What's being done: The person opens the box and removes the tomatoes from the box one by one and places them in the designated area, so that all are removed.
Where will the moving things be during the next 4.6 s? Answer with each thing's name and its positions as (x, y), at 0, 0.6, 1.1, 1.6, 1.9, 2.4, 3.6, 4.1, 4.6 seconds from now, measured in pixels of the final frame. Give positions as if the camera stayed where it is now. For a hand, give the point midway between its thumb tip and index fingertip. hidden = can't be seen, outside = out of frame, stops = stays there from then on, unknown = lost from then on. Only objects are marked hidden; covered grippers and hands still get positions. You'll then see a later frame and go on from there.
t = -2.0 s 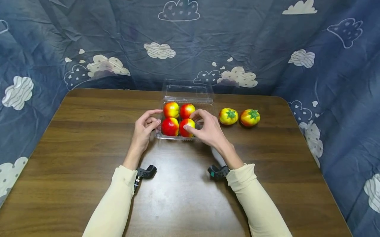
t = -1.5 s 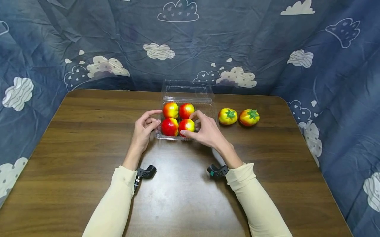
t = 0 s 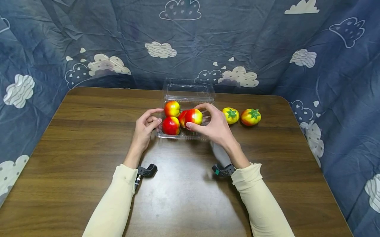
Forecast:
red and yellow tomato: (194, 118) (197, 112) (208, 107) (216, 107) (218, 106) (227, 106) (275, 108) (276, 113) (273, 118)
right hand: (197, 117) (200, 110) (209, 105) (216, 103) (217, 103) (226, 104) (275, 105) (276, 111) (275, 116)

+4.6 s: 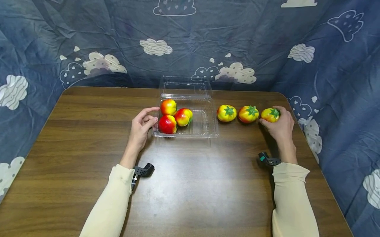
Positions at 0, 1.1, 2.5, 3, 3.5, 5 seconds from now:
right hand: (272, 113) (260, 104) (201, 108) (189, 115) (187, 117) (190, 111)

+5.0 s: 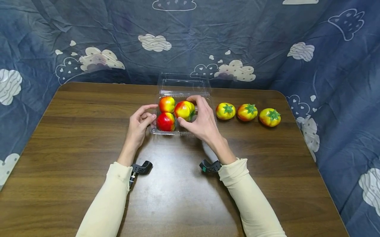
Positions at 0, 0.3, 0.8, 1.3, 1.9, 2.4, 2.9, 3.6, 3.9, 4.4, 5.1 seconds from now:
red and yellow tomato: (185, 111) (187, 111) (192, 110) (208, 112) (228, 119) (229, 127) stops
right hand: (189, 109) (189, 110) (193, 108) (210, 110) (230, 116) (230, 124) (230, 127) (229, 121) (219, 117) (201, 113) (176, 115)

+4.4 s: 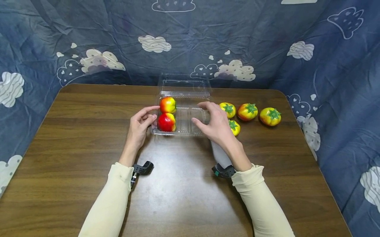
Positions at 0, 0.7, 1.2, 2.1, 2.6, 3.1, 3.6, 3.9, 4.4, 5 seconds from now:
red and yellow tomato: (166, 122) (166, 122) (166, 122) (167, 120) (170, 118) (173, 117) (178, 116) (188, 118) (211, 115) (245, 116)
right hand: (201, 113) (177, 116) (172, 121) (172, 119) (175, 118) (176, 117) (180, 116) (188, 117) (212, 114) (245, 115)

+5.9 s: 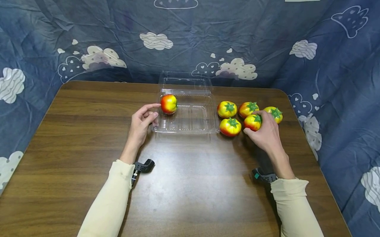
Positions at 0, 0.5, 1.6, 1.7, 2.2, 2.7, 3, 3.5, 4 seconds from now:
right hand: (254, 121) (251, 125) (254, 120) (253, 118) (243, 114) (221, 107) (210, 105) (195, 103) (179, 101)

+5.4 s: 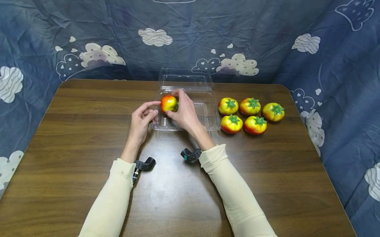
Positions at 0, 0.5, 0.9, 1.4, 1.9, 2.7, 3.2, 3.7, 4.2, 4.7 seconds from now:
red and yellow tomato: (169, 104) (169, 105) (170, 104) (171, 103) (172, 103) (181, 103) (206, 104) (245, 106) (268, 110) (278, 115)
right hand: (175, 103) (174, 105) (175, 104) (176, 102) (176, 102) (185, 103) (210, 103) (247, 104) (270, 107) (280, 111)

